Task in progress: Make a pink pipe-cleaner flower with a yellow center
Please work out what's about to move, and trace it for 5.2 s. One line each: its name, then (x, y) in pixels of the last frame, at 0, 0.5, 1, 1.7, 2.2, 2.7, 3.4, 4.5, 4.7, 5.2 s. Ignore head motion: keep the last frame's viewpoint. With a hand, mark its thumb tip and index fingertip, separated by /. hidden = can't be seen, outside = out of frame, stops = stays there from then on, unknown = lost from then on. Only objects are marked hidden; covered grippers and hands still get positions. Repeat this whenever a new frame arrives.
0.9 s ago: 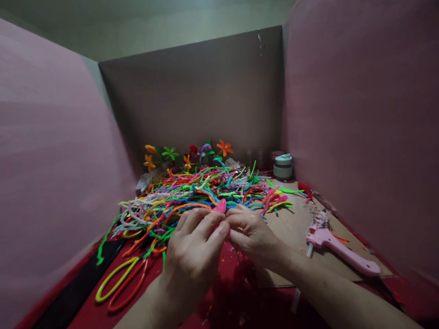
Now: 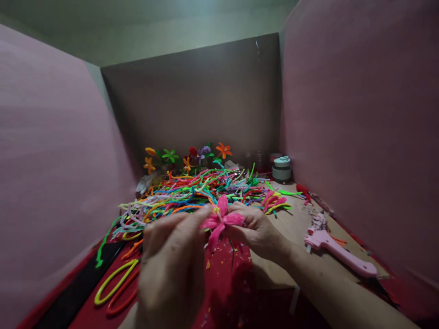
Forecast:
pink pipe-cleaner flower with yellow center: (222, 221) (225, 259) (229, 268) (226, 215) (223, 222) (225, 221) (222, 228) (226, 207) (223, 206) (225, 210)
left hand: (198, 237)/(208, 209) (218, 230)/(223, 224) (227, 242)/(226, 237) (221, 227)/(225, 215) (229, 230)/(226, 234) (228, 232)/(228, 233) unknown
right hand: (223, 226)/(229, 242) (235, 262)/(241, 267) (238, 269)/(252, 269) (226, 222)/(228, 233) (224, 229)/(218, 235) (222, 231)/(217, 231) (221, 239)/(216, 239) (223, 217)/(221, 221) (219, 228)/(219, 219) (225, 227)/(223, 228)

